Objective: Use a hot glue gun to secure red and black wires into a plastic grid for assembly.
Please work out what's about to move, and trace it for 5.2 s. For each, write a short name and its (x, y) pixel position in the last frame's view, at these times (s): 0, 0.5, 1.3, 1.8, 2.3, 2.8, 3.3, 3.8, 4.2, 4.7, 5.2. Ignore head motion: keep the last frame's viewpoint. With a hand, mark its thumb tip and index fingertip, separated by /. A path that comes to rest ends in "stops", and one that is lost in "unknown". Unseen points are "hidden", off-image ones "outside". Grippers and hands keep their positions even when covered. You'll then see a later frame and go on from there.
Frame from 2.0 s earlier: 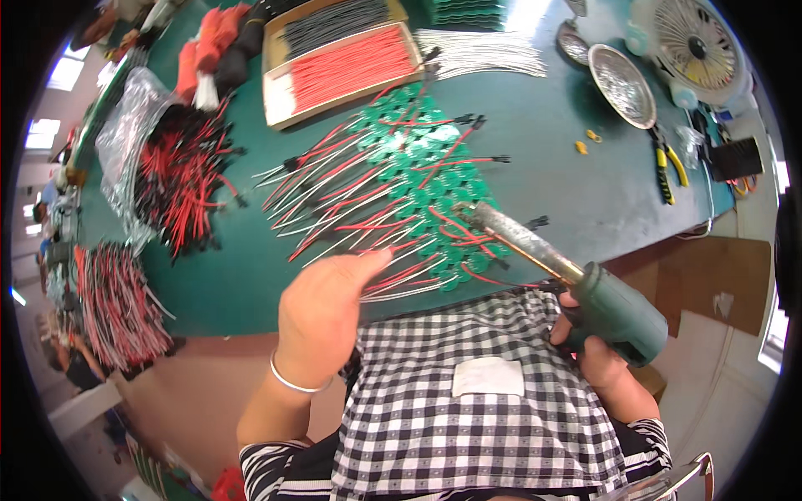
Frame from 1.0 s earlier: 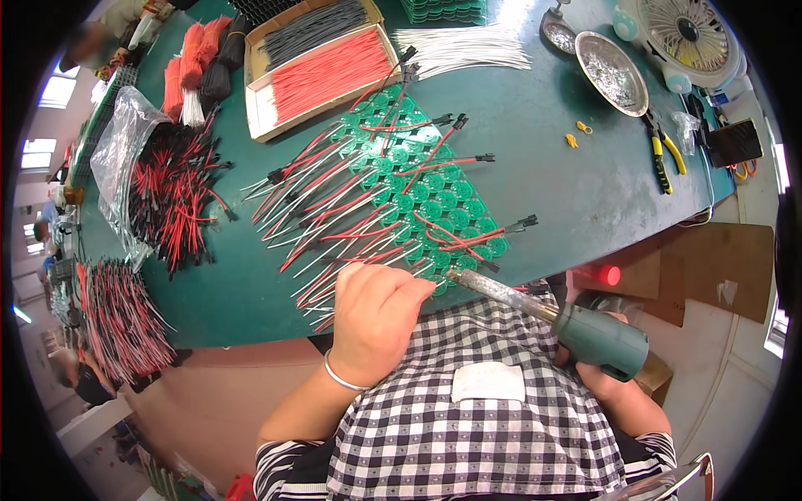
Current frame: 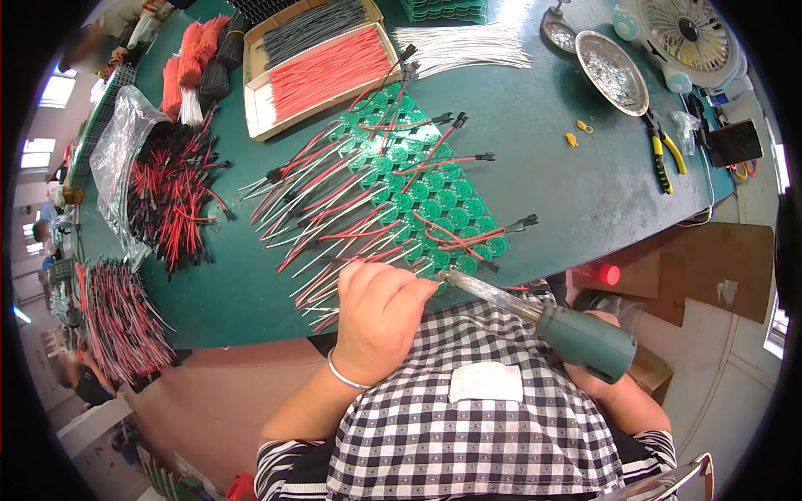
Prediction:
green soldering gun: (575, 336) (582, 335) (571, 328) (598, 318) (640, 246) (658, 201) (641, 182) (639, 183) (669, 153) (584, 102) (564, 117)
small bunch of red wires: hidden hidden hidden hidden hidden hidden hidden (358, 58) (403, 83) (302, 134) (225, 190)
right hand: (556, 359)/(552, 339) (557, 359)/(551, 340) (556, 353)/(550, 335) (570, 339)/(561, 323) (626, 287)/(608, 240) (642, 235)/(631, 191) (629, 216)/(613, 178) (628, 219)/(616, 177) (644, 187)/(618, 140) (556, 126)/(563, 51) (557, 167)/(529, 141)

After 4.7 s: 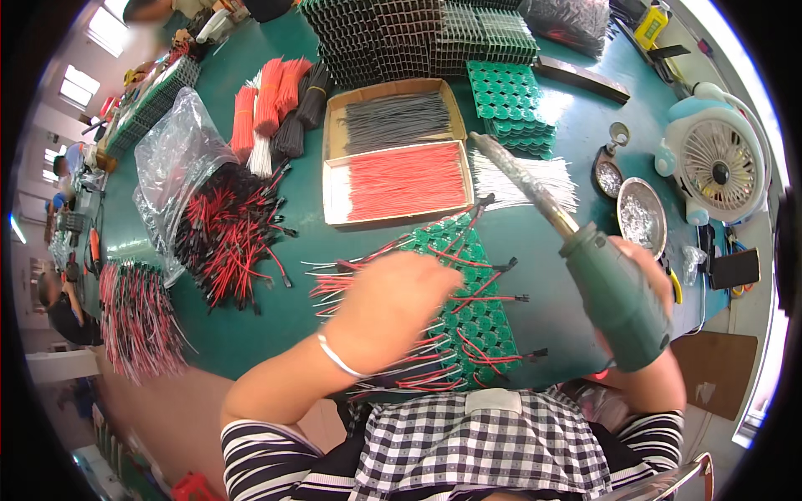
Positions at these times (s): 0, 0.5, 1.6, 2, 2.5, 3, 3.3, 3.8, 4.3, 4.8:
green soldering gun: (606, 283) (589, 288) (549, 350) (566, 346) (559, 376) (548, 373) (552, 379) (575, 386) (555, 389) (565, 391)
small bunch of red wires: (383, 246) (298, 269) (299, 259) (295, 262) (292, 290) (293, 314) (293, 315) (291, 313) (297, 337) (297, 339)
left hand: (436, 299)/(454, 285) (384, 263)/(394, 254) (392, 280)/(403, 273) (393, 284)/(402, 278) (391, 305)/(403, 296) (394, 310)/(407, 298) (393, 310)/(406, 299) (393, 308)/(406, 300) (400, 327)/(411, 319) (400, 327)/(412, 318)
right hand: (581, 295)/(606, 239) (572, 333)/(558, 294) (524, 389)/(520, 360) (538, 373)/(529, 352) (533, 400)/(523, 383) (527, 398)/(518, 369) (529, 402)/(521, 384) (543, 410)/(537, 399) (535, 408)/(525, 383) (539, 413)/(531, 386)

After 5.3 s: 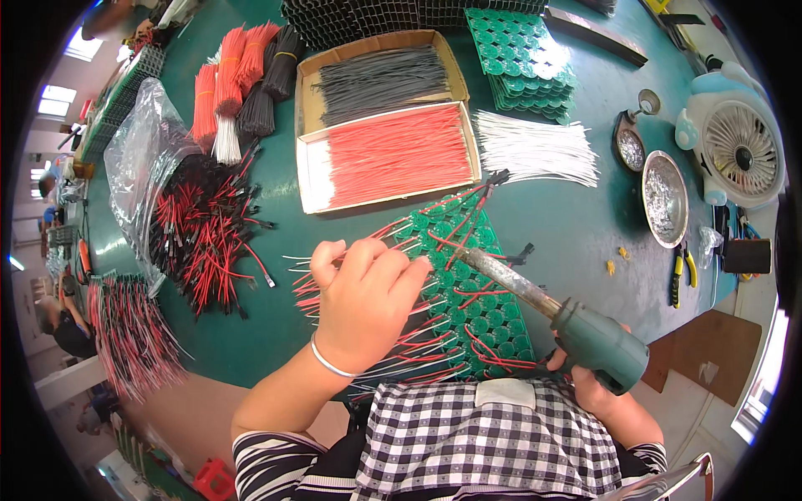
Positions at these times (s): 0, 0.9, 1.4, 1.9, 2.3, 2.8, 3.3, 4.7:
green soldering gun: (591, 338) (569, 336) (593, 330) (587, 348) (570, 347) (568, 345) (590, 349) (589, 348)
small bunch of red wires: (308, 301) (319, 319) (322, 321) (325, 329) (327, 332) (330, 335) (331, 329) (342, 343)
left hand: (407, 279)/(422, 270) (415, 289)/(428, 282) (415, 288)/(428, 281) (420, 297)/(433, 290) unknown
right hand: (564, 357)/(556, 340) (544, 368)/(535, 345) (564, 357)/(557, 336) (562, 376)/(554, 355) (558, 363)/(548, 341) (554, 365)/(546, 345) (566, 369)/(558, 357) (566, 369)/(557, 357)

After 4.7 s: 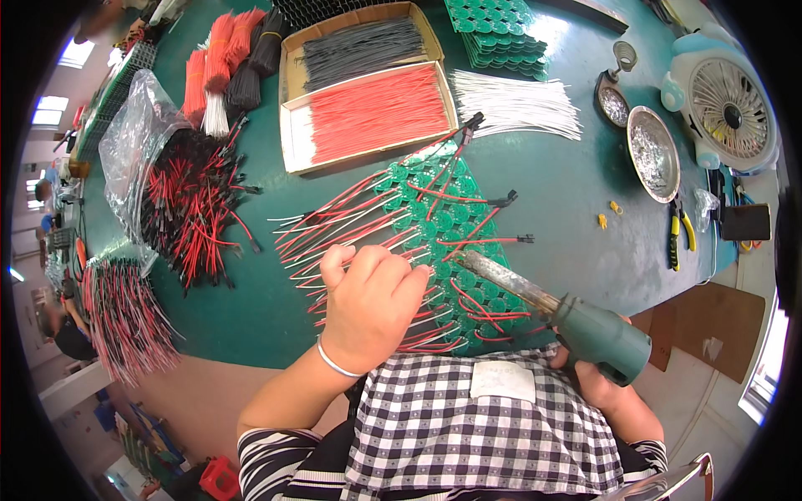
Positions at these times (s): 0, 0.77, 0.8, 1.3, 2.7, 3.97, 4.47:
green soldering gun: (593, 331) (571, 337) (571, 337) (607, 323) (544, 277) (549, 385) (598, 371)
small bunch of red wires: (320, 321) (329, 333) (328, 333) (330, 332) (318, 340) (333, 349) (329, 344)
left hand: (412, 283)/(424, 272) (420, 296)/(432, 287) (420, 297)/(431, 287) (422, 294)/(428, 283) (408, 300)/(412, 299) (426, 314)/(424, 316) (422, 313)/(420, 315)
right hand: (567, 356)/(557, 341) (554, 371)/(545, 347) (554, 371)/(545, 347) (582, 346)/(573, 323) (522, 319)/(509, 267) (523, 394)/(521, 384) (568, 393)/(563, 339)

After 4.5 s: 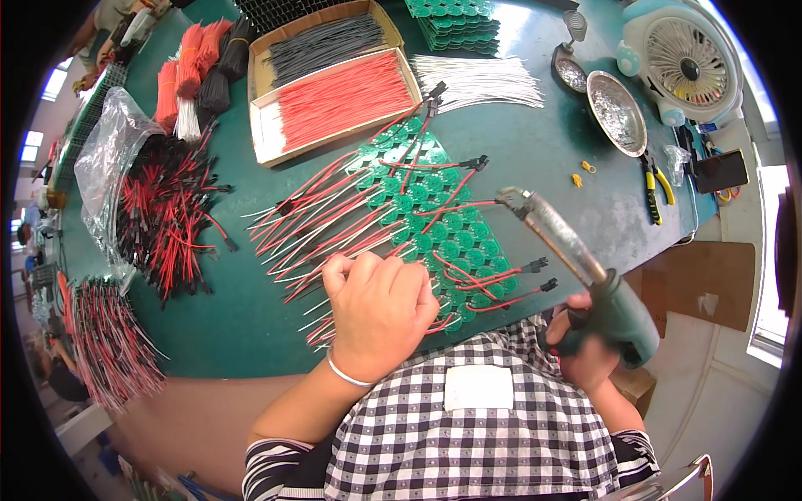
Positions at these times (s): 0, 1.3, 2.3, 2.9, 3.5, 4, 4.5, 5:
green soldering gun: (619, 313) (639, 224) (633, 221) (620, 272) (540, 283) (514, 281) (611, 340) (565, 357)
small bunch of red wires: hidden hidden (364, 64) (465, 294) (462, 304) (462, 300) (313, 321) (317, 325)
left hand: (419, 285)/(418, 285) (357, 87)/(355, 82) (354, 72)/(361, 60) (436, 303)/(447, 304) (451, 305)/(457, 307) (451, 305)/(458, 303) (407, 307)/(426, 293) (419, 307)/(431, 297)
right hand: (595, 342)/(573, 291) (631, 250)/(617, 215) (626, 246)/(612, 215) (598, 316)/(577, 244) (520, 334)/(484, 263) (500, 328)/(481, 269) (588, 371)/(558, 326) (540, 374)/(533, 356)

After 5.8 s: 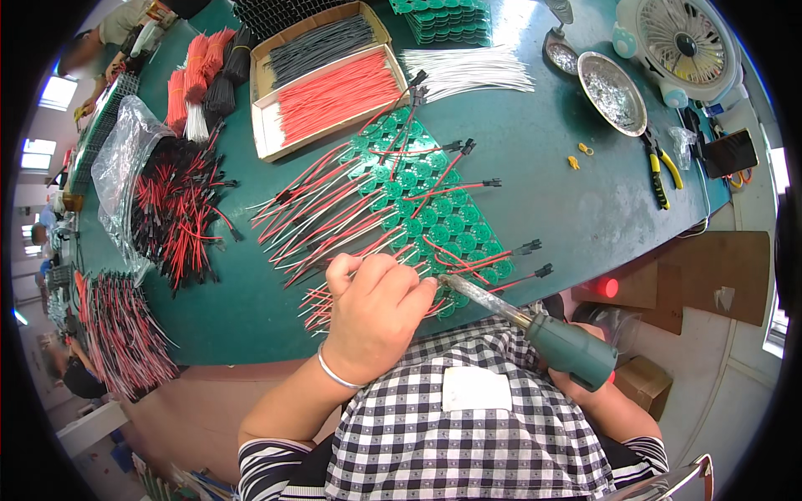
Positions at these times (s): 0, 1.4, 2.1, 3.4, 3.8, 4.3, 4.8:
green soldering gun: (564, 346) (585, 361) (574, 356) (672, 204) (699, 155) (665, 107) (662, 104)
small bunch of red wires: (317, 313) (332, 331) (332, 337) hidden hidden hidden hidden
left hand: (418, 294)/(431, 285) (426, 313)/(441, 305) (431, 310)/(442, 303) (327, 263)/(317, 243) (412, 293)/(415, 271) (379, 287)/(386, 273) (421, 341)/(425, 302)
right hand: (542, 366)/(541, 348) (562, 378)/(558, 359) (556, 376)/(549, 361) (673, 232)/(646, 199) (706, 176)/(685, 153) (678, 118)/(659, 122) (566, 311)/(561, 260)

